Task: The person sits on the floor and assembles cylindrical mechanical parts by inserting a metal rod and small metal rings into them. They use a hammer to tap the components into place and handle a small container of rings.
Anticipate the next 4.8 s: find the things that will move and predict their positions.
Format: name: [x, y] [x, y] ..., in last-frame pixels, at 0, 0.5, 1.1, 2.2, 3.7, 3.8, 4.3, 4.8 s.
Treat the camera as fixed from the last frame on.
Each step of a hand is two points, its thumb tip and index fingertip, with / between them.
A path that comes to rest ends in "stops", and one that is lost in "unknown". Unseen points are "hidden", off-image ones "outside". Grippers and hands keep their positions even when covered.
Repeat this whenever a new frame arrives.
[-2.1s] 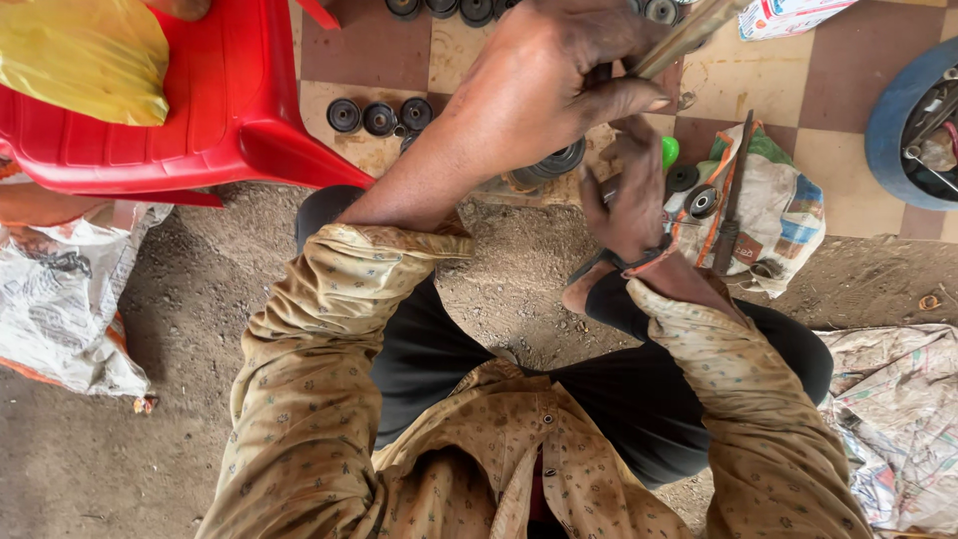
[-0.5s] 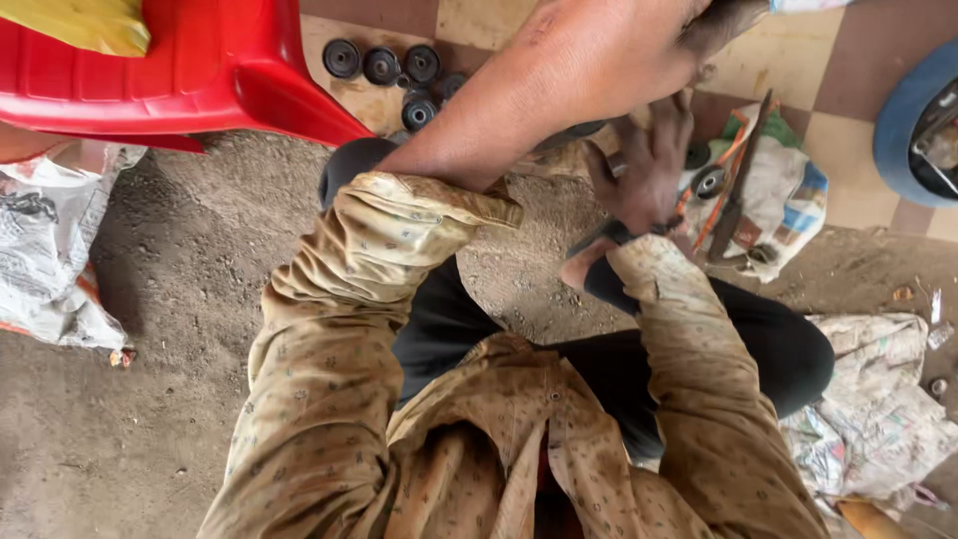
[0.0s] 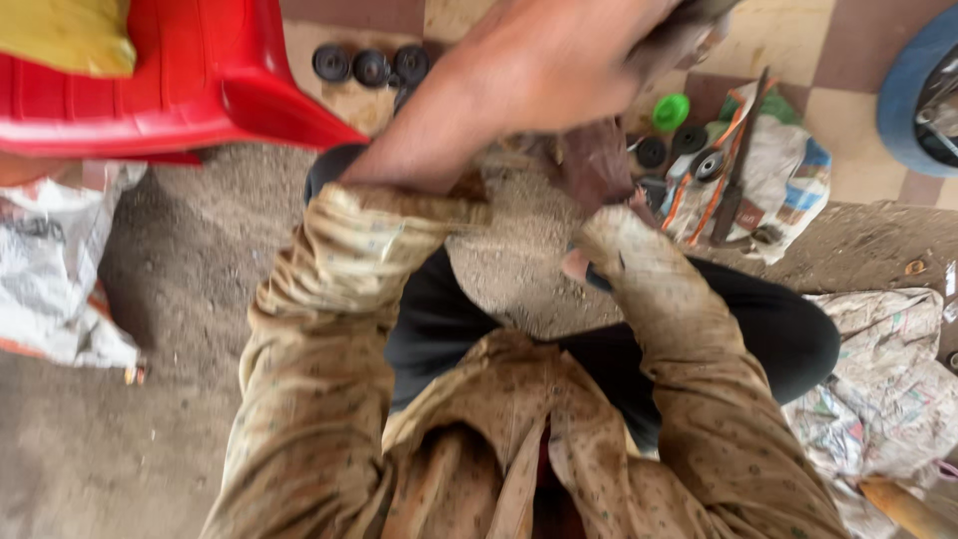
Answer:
long metal rod: hidden hidden [616, 52] [543, 57] [415, 23] [414, 21] [424, 21] [438, 13]
right hand: [535, 131]/[563, 71] [515, 133]/[566, 77] [515, 140]/[580, 77] [511, 145]/[570, 76] [501, 151]/[569, 92] [501, 150]/[568, 92] [503, 152]/[570, 92] [504, 150]/[576, 91]

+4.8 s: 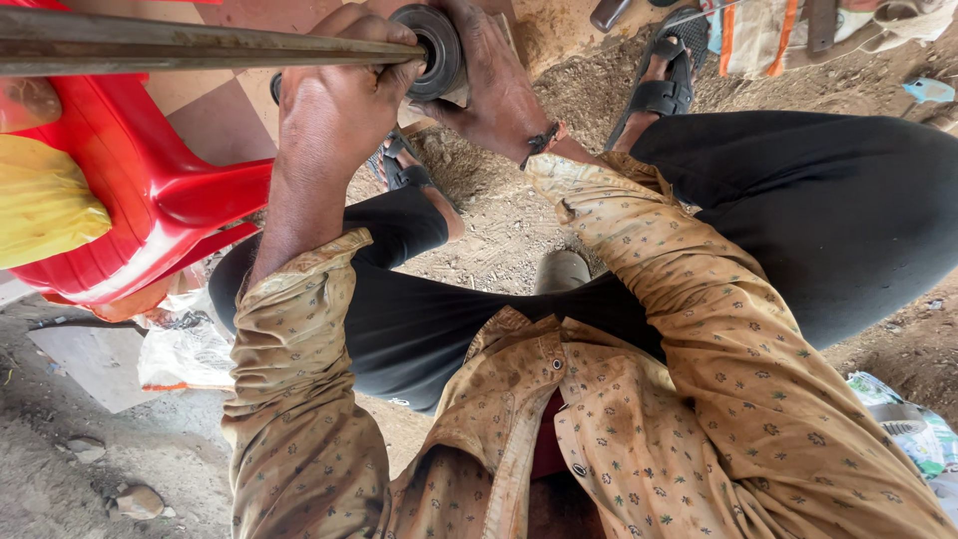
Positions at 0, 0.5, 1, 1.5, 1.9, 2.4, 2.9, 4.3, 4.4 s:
long metal rod: [195, 46] [194, 47] [187, 56] [226, 38] [240, 14] outside outside outside outside
left hand: [413, 65]/[403, 38] [415, 70]/[407, 43] [415, 68]/[407, 15] [412, 54]/[402, 24] [411, 57]/[403, 20] [409, 50]/[397, 12] [412, 46]/[403, 17] [413, 46]/[398, 16] [409, 48]/[392, 17]
right hand: [419, 109]/outside [421, 109]/[439, 3] [422, 102]/outside [424, 100]/outside [421, 104]/outside [415, 102]/outside [420, 102]/outside [420, 104]/outside [416, 106]/outside

